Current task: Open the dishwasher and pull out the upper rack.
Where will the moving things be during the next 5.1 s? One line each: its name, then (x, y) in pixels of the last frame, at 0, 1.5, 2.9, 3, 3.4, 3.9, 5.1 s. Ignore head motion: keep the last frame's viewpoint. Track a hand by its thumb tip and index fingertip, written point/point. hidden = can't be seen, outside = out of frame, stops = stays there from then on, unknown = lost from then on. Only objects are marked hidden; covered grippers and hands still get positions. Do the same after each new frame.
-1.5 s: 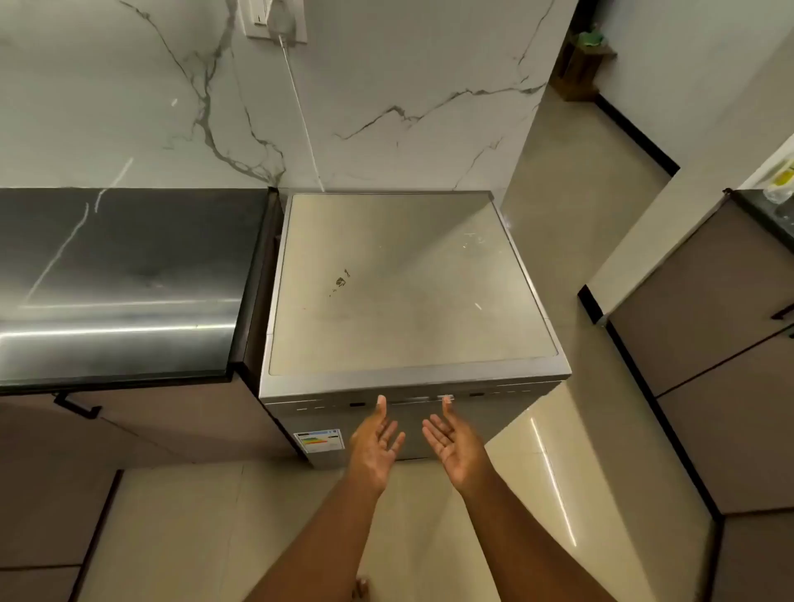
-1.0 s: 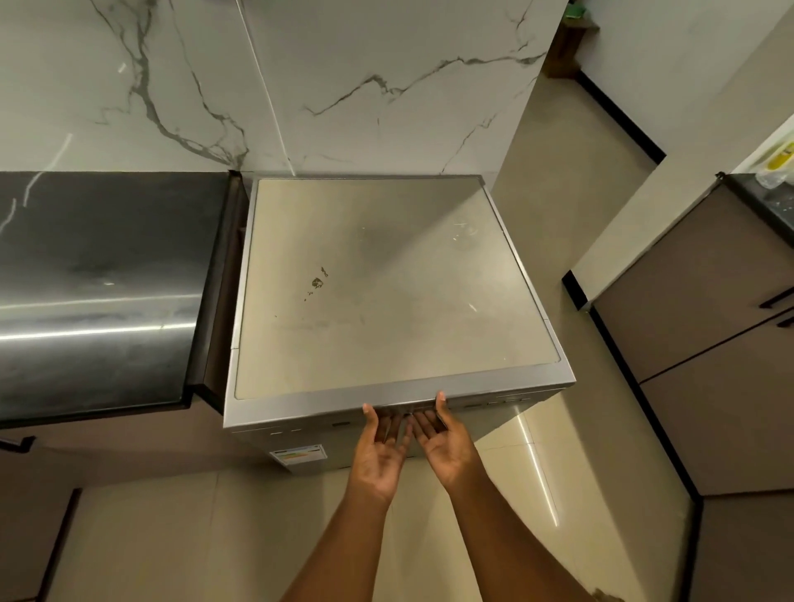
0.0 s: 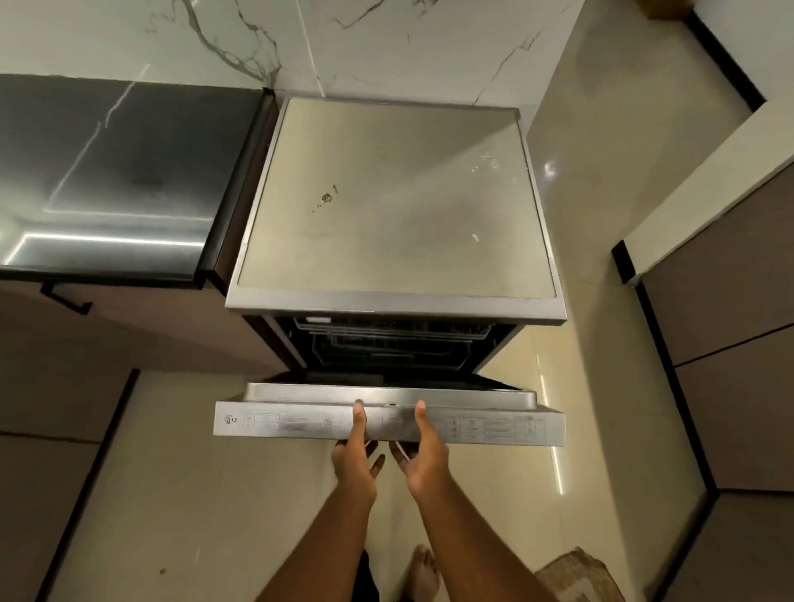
silver dishwasher door: (390, 410) (384, 495) (384, 470) (384, 472) (386, 500) stops
left hand: (365, 408)/(368, 424) outside/(329, 576) outside outside outside (338, 575)/(332, 534) (369, 375)/(361, 336)
right hand: (414, 407)/(416, 416) outside/(412, 580) outside outside outside (367, 566)/(376, 532) (411, 382)/(421, 336)

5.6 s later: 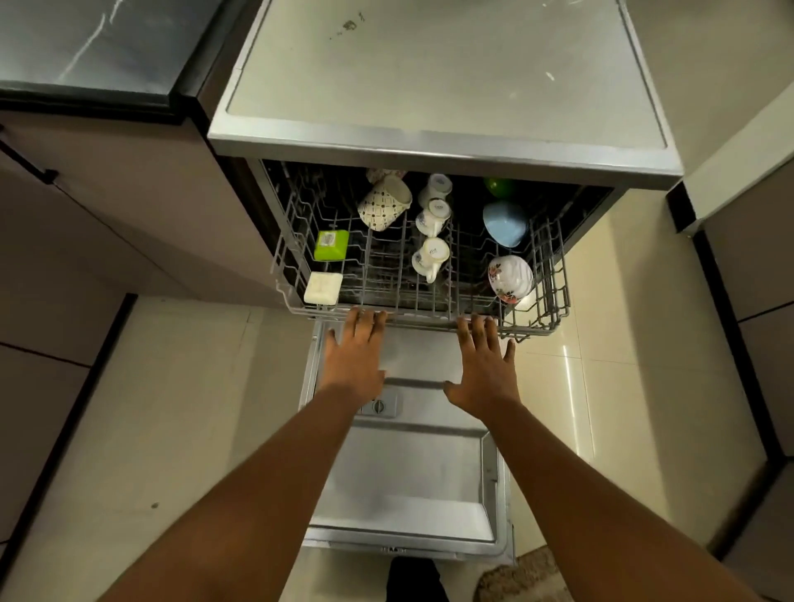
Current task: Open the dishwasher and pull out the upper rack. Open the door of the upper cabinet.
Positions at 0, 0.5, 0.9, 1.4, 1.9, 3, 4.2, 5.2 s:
grey wire dish rack: (419, 254) (421, 287) (414, 326) (411, 356) (415, 373) outside hidden hidden
left hand: (384, 370)/(378, 310) (386, 430)/(378, 368) (372, 495)/(362, 425) (365, 546)/(354, 467) (369, 586)/(360, 492) outside unknown
right hand: (442, 382)/(465, 313) (447, 444)/(469, 375) (435, 514)/(461, 436) (424, 564)/(458, 480) (443, 599)/(464, 502) outside/(45, 463) unknown

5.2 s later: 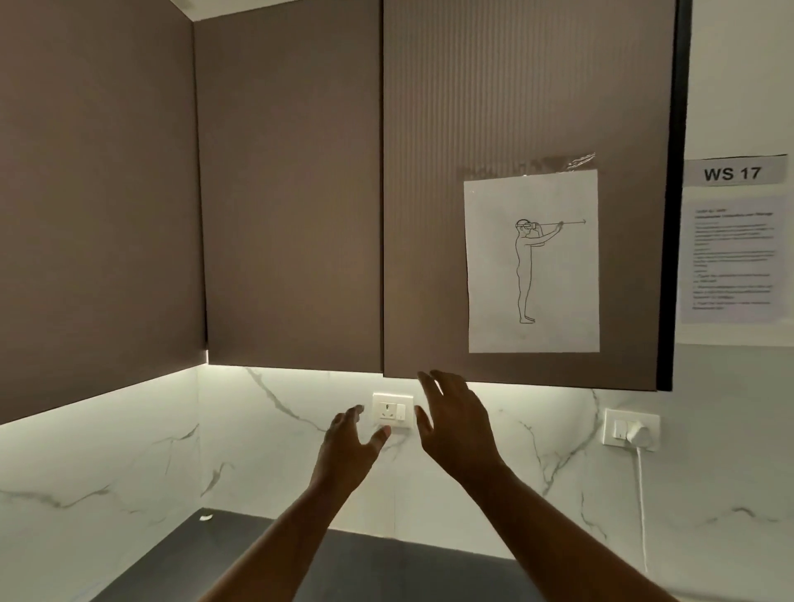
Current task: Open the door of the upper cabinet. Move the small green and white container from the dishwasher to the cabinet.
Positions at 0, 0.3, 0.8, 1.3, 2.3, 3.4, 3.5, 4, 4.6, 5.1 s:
brown cabinet door with paper drawing: (527, 192) (527, 192) (528, 213) (530, 225) (604, 189) (737, 193) (737, 193) (766, 169) outside outside
left hand: (388, 424)/(363, 403) (396, 375)/(398, 377) (383, 367)/(400, 370) (382, 388)/(396, 382) (560, 551)/(592, 510) outside outside outside outside unknown
right hand: (416, 418)/(424, 383) (414, 379)/(416, 347) (401, 392)/(406, 347) (392, 399)/(411, 362) (619, 484)/(671, 402) outside outside outside outside unknown

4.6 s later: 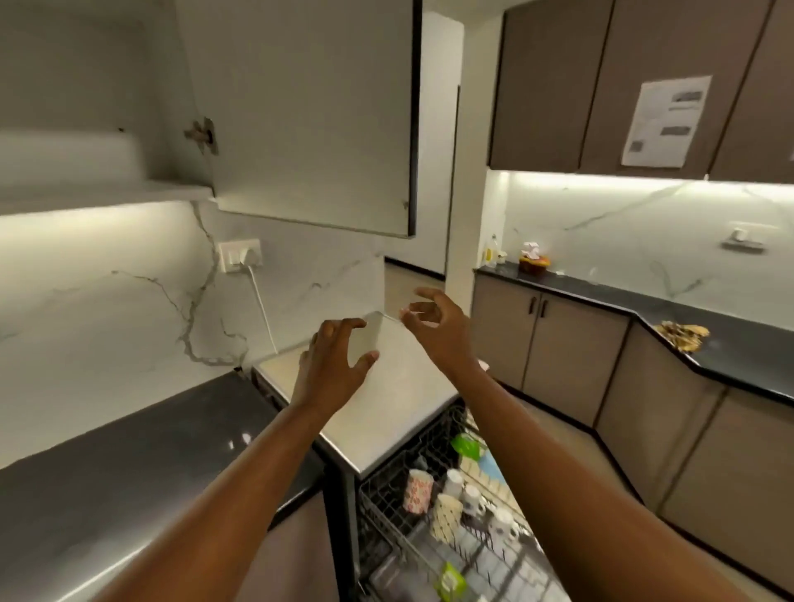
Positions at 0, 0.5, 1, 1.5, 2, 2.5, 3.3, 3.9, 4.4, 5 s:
small green square container: (452, 582) (452, 582) (452, 582) (452, 582) (456, 577) (459, 573) (389, 535) (54, 463) (3, 225) (78, 175)
small white square container: hidden outside outside outside outside outside (434, 535) (166, 426) (101, 220) (127, 177)
left hand: (374, 350)/(361, 321) (428, 494)/(422, 466) (476, 534)/(463, 509) (485, 557)/(476, 540) (464, 581)/(447, 551) (467, 579)/(448, 550) (399, 556)/(385, 510) (78, 482)/(70, 423) (20, 236)/(0, 189) (85, 177)/(72, 161)
right hand: (401, 311)/(414, 294) (467, 473)/(482, 449) (525, 557)/(530, 527) (534, 593)/(517, 568) outside/(471, 582) outside/(472, 589) (438, 562)/(440, 519) (161, 456)/(155, 407) (105, 240)/(95, 198) (139, 181)/(118, 164)

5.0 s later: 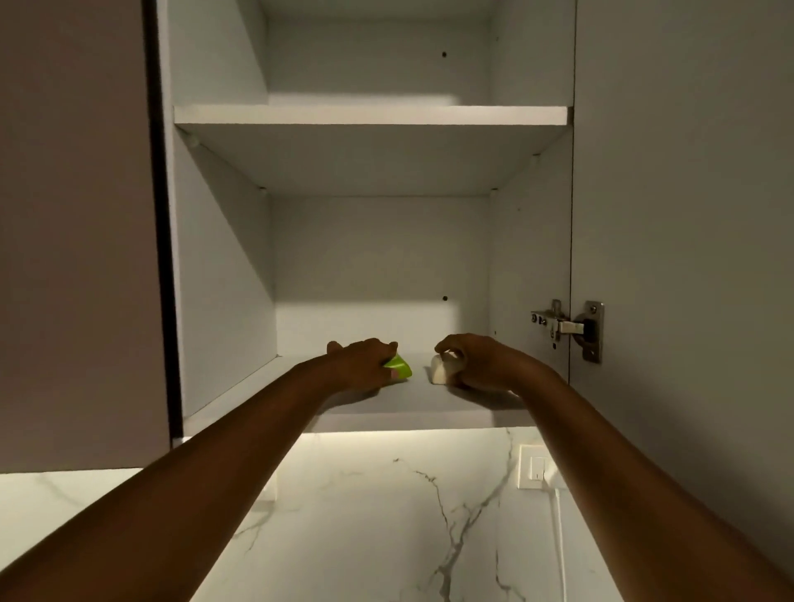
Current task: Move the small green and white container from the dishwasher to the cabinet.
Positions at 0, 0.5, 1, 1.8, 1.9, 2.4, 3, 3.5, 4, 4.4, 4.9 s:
small green square container: (396, 369) (414, 359) (423, 355) (434, 353) (434, 353) (433, 353) (425, 354) stops
small white square container: (444, 369) (467, 355) (465, 353) (459, 352) (458, 352) (458, 352) (469, 356) stops
left hand: (402, 369)/(395, 344) (411, 362)/(399, 357) (419, 354)/(416, 338) (419, 354)/(421, 353) (418, 352)/(421, 353) (420, 356)/(417, 362) (420, 333)/(420, 316) (410, 359)/(399, 339) (401, 443)/(387, 398) outside unknown
right hand: (457, 376)/(438, 350) (467, 357)/(468, 345) (486, 337)/(475, 334) (460, 353)/(472, 350) (458, 352)/(473, 348) (455, 356)/(468, 356) (479, 329)/(468, 323) (431, 347)/(444, 347) (420, 429)/(448, 393) outside unknown

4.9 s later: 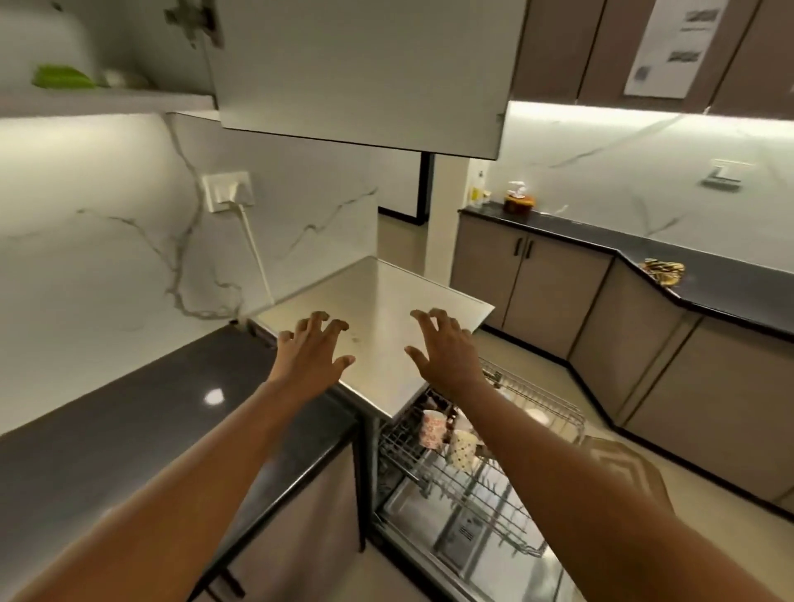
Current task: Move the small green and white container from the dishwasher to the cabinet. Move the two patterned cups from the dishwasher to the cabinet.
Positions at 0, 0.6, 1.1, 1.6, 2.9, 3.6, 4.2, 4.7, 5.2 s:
red floral patterned cup: (433, 429) (433, 429) (433, 429) (433, 429) (429, 424) (493, 436) (484, 449) (285, 507) outside
cream cup with black dot pattern: (463, 449) (463, 449) (463, 449) (463, 449) (460, 447) (546, 450) (536, 441) (368, 455) (166, 379)
left hand: (354, 357)/(346, 325) (512, 425)/(500, 399) (491, 424)/(475, 403) (470, 416)/(456, 400) (439, 434)/(421, 413) (510, 452)/(482, 418) (508, 462)/(466, 422) (316, 508)/(249, 474) (37, 438)/outside
right hand: (408, 348)/(417, 313) (593, 438)/(602, 407) (567, 436)/(573, 417) (528, 439)/(536, 424) (456, 450)/(469, 430) (552, 463)/(547, 427) (546, 448)/(521, 405) (364, 476)/(348, 419) (137, 402)/(150, 327)

